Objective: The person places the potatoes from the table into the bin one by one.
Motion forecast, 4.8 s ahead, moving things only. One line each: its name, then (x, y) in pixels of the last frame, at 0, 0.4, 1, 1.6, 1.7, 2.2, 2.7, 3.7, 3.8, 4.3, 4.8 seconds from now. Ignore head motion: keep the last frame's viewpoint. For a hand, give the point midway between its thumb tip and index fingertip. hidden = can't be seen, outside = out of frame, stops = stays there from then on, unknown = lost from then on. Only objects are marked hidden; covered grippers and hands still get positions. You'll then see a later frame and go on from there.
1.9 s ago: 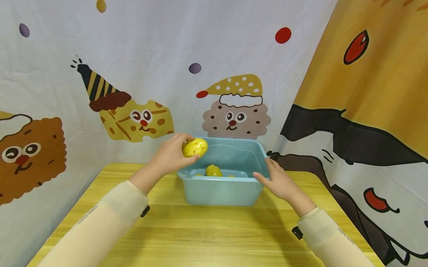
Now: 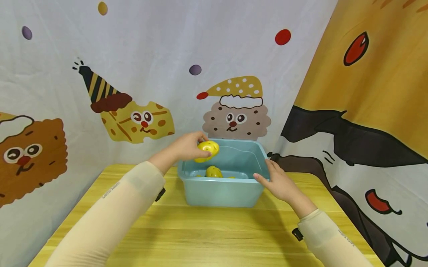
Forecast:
yellow potato: (207, 151) (206, 151) (205, 155) (204, 158) (203, 159) (202, 160) (201, 162) (198, 172) stops
left hand: (211, 148) (210, 149) (210, 152) (209, 155) (209, 156) (209, 158) (208, 159) (211, 158) (211, 158) (211, 160) (209, 162)

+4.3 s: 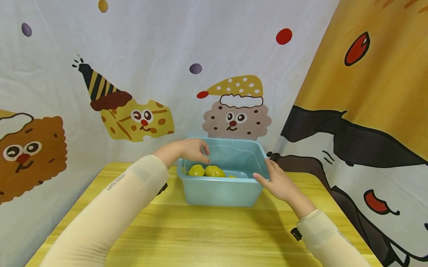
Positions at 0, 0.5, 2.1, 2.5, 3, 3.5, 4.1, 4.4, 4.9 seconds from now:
left hand: (210, 160) (209, 161) (202, 162) (201, 164) (199, 165) (197, 166) (191, 166) (189, 167) unknown

